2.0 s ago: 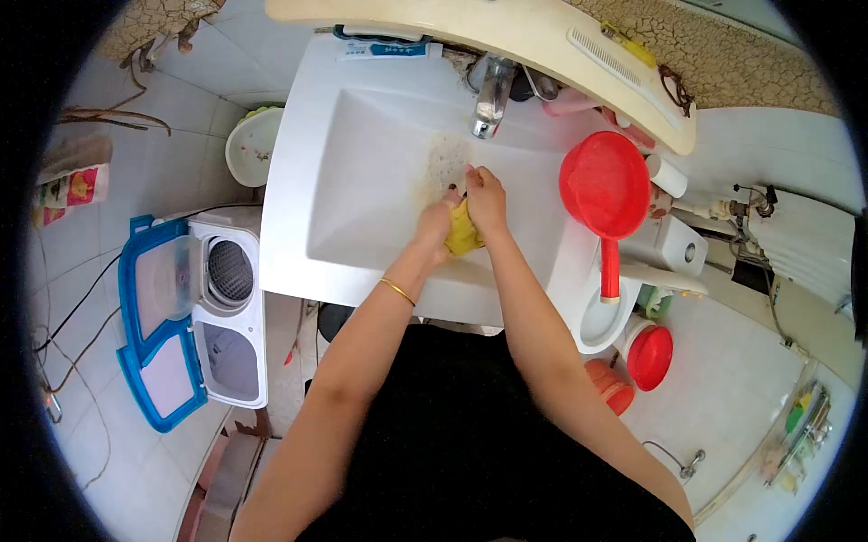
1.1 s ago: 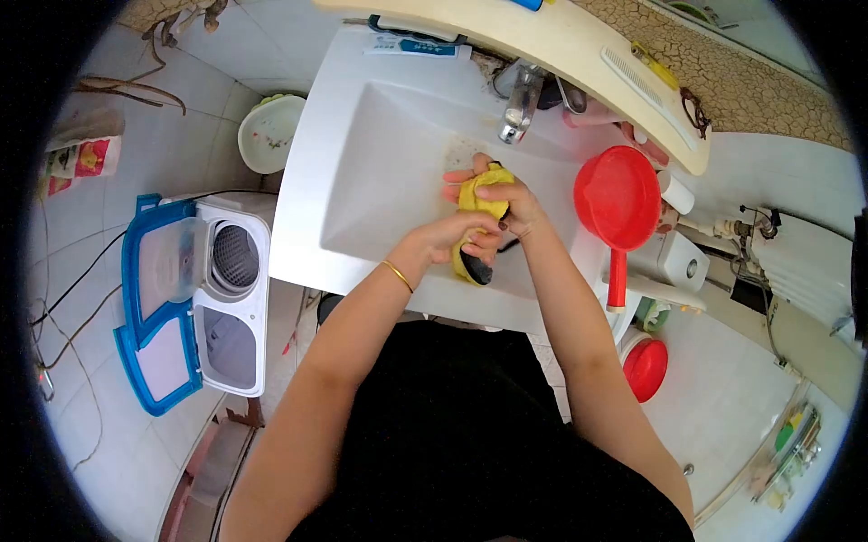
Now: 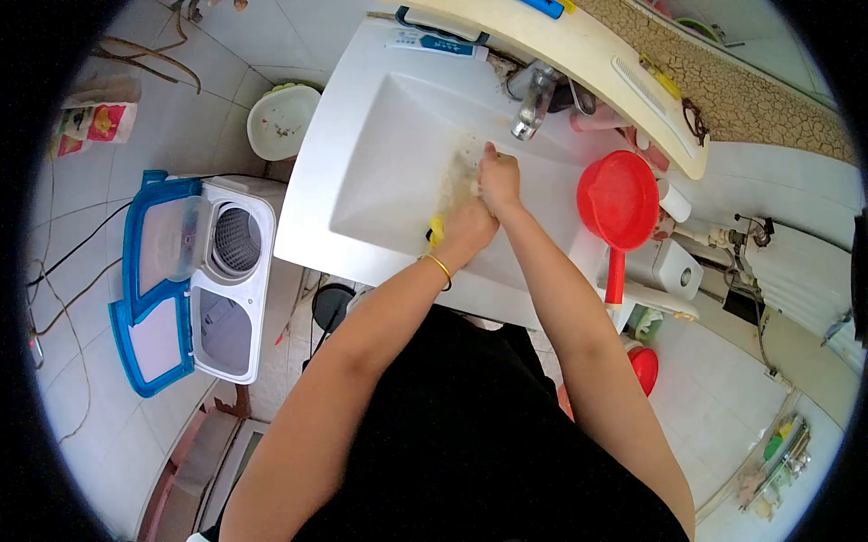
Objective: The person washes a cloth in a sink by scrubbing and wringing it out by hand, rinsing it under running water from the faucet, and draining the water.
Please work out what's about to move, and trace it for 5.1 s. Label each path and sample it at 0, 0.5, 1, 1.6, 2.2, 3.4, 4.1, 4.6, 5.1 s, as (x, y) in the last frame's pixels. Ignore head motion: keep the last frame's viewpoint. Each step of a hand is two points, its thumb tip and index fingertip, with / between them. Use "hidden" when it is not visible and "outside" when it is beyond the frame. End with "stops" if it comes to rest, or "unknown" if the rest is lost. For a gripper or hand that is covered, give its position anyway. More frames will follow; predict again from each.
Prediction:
yellow and dark gray cloth: (439, 228) (477, 190) (479, 202) (496, 182) (472, 193) (469, 207) (454, 205) (456, 218) (478, 221)
left hand: (495, 213)/(484, 216) (487, 207)/(478, 186) (432, 180)/(422, 172) (416, 169)/(437, 137) (425, 201)/(442, 189) (455, 164)/(477, 170) (454, 178)/(466, 182) (465, 178)/(478, 183) (499, 214)/(497, 207)
right hand: (487, 143)/(483, 169) (478, 173)/(475, 179) (514, 207)/(511, 193) (557, 221)/(576, 220) (496, 216)/(511, 185) (478, 176)/(490, 175) (452, 192)/(459, 194) (462, 185)/(466, 192) (502, 164)/(491, 180)

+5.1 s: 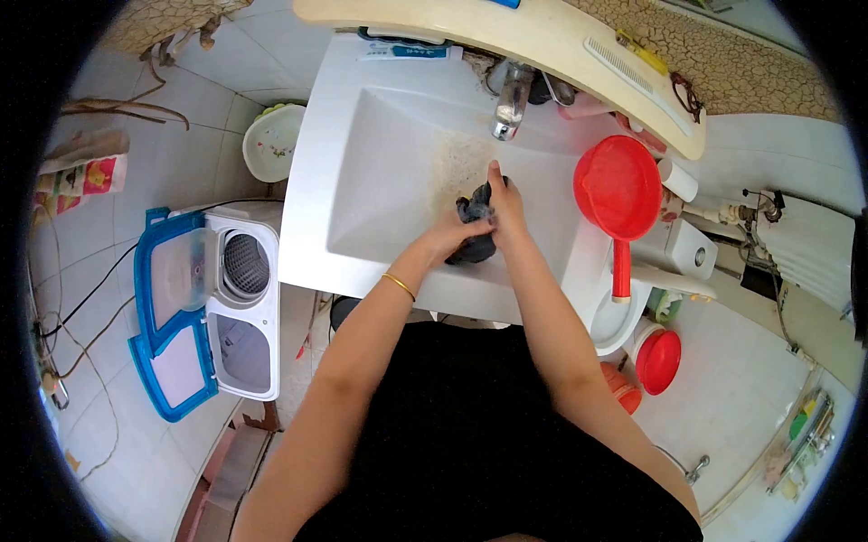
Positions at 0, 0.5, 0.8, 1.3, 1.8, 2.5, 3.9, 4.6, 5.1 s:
yellow and dark gray cloth: (473, 226) (481, 237) (477, 242) (464, 241) (419, 236) (472, 208) (441, 181) (458, 218) (461, 214)
left hand: (492, 218)/(491, 209) (495, 235)/(501, 234) (506, 235)/(496, 240) (510, 227)/(501, 217) (495, 206)/(480, 209) (463, 219)/(453, 188) (415, 194)/(415, 161) (442, 171)/(451, 169) (452, 180)/(466, 179)
right hand: (491, 164)/(483, 182) (492, 184)/(469, 176) (490, 144)/(500, 181) (483, 137)/(484, 168) (472, 133)/(473, 161) (483, 220)/(484, 195) (462, 204)/(469, 166) (455, 221)/(459, 196) (432, 217)/(440, 209)

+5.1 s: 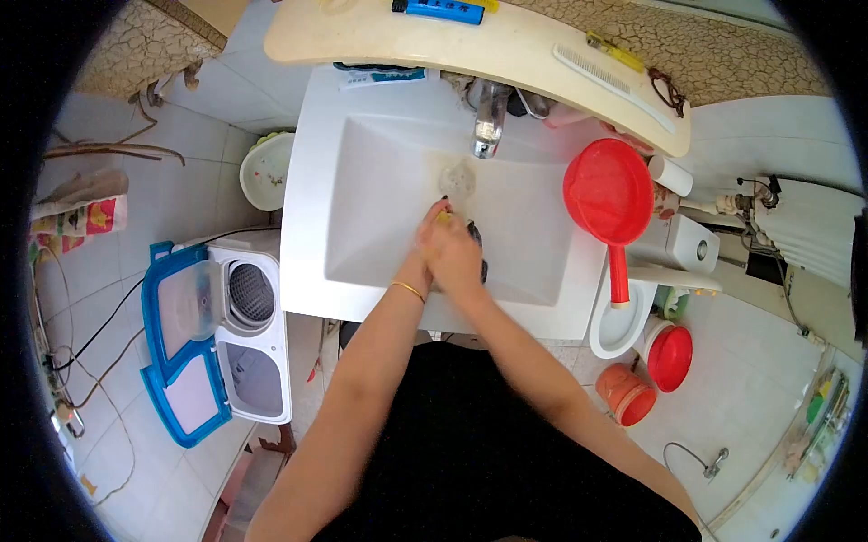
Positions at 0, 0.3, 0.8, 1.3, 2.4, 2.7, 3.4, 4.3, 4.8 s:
yellow and dark gray cloth: (453, 233) (442, 230) (441, 231) (440, 235) (470, 254) (456, 241) (461, 253) (447, 251) (422, 259)
left hand: (442, 200)/(456, 198) (438, 200)/(453, 200) (435, 199)/(449, 203) (434, 195)/(445, 204) (457, 213)/(472, 219) (442, 200)/(469, 197) (475, 252)/(487, 242) (487, 242)/(480, 233) (481, 243)/(472, 245)
right hand: (424, 238)/(432, 230) (441, 213)/(444, 219) (436, 220)/(437, 225) (435, 223)/(442, 232) (469, 197)/(473, 207) (473, 201)/(458, 211) (453, 231)/(459, 229) (473, 181)/(470, 192) (474, 180)/(472, 183)

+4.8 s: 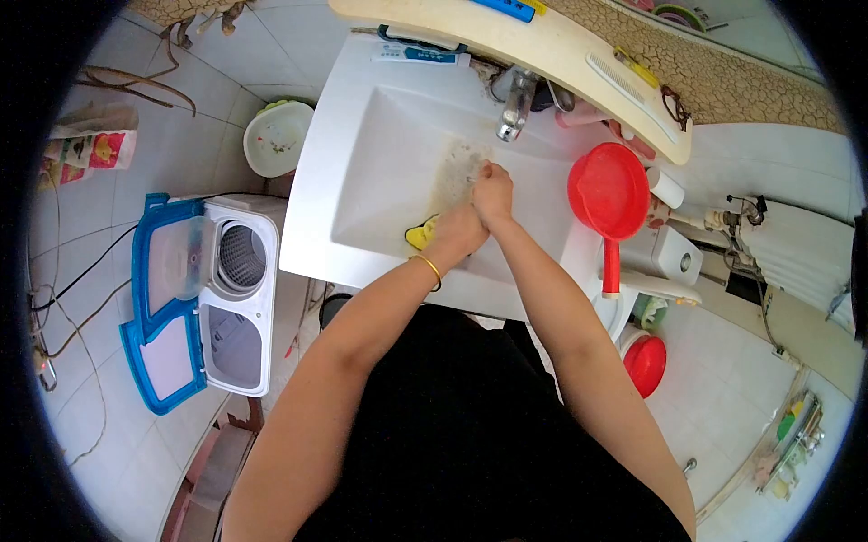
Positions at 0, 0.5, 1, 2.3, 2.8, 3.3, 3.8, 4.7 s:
yellow and dark gray cloth: (426, 233) (456, 214) (470, 227) (457, 201) (451, 182) (472, 185) (461, 217) (446, 216)
left hand: (486, 224)/(475, 226) (474, 221)/(463, 206) (426, 204)/(420, 197) (434, 203)/(432, 185) (428, 173)/(425, 147) (434, 167)/(445, 177) (447, 176)/(464, 178) (429, 183)/(432, 184)
right hand: (487, 164)/(482, 168) (473, 200)/(468, 204) (510, 235)/(517, 208) (477, 222)/(497, 190) (471, 204)/(485, 170) (498, 181)/(502, 162) (463, 176)/(470, 176) (456, 179)/(465, 165)

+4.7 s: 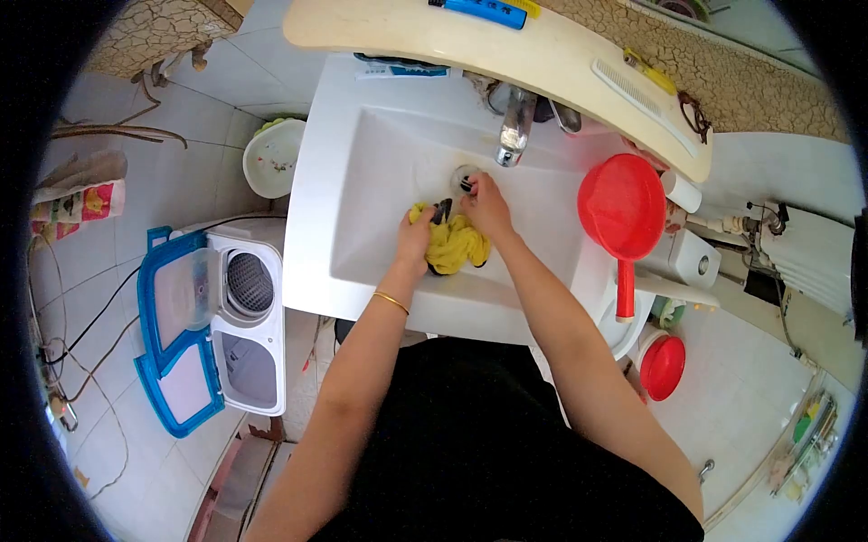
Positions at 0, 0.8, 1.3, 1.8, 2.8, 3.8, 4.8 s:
yellow and dark gray cloth: (450, 240) (471, 232) (479, 232) (486, 248) (506, 256) (506, 257) (485, 257)
left hand: (430, 207)/(434, 206) (445, 206)/(464, 208) (449, 222)/(451, 204) (474, 209)/(502, 207) (506, 208)/(512, 220) (499, 241)/(489, 221) (412, 253)/(411, 233)
right hand: (459, 198)/(469, 181) (492, 210)/(486, 206) (484, 206)/(494, 185) (463, 259)/(479, 224) (476, 243)/(495, 255) (512, 245)/(523, 242) (540, 263)/(545, 223)

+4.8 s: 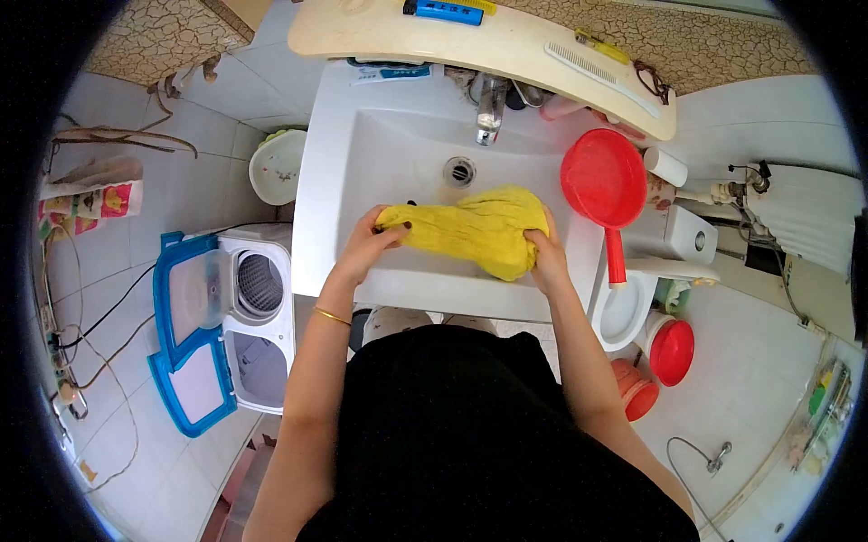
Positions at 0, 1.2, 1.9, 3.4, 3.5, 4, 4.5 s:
yellow and dark gray cloth: (475, 230) (445, 235) (439, 225) (419, 196) stops
red plastic water ladle: (604, 183) (604, 183) (604, 183) (521, 197) (504, 192) (500, 199) (500, 214)
left hand: (407, 230)/(407, 214) (405, 238)/(412, 231) (413, 196)/(416, 184) (476, 216)/(470, 225) (462, 216)/(457, 226) (429, 184)/(442, 189) (465, 185)/(478, 186)
right hand: (527, 234)/(528, 197) (465, 215)/(460, 195) (456, 206)/(460, 179) (556, 264)/(556, 254) (541, 263)/(538, 256) (534, 272)/(531, 265) (541, 287)/(541, 280)

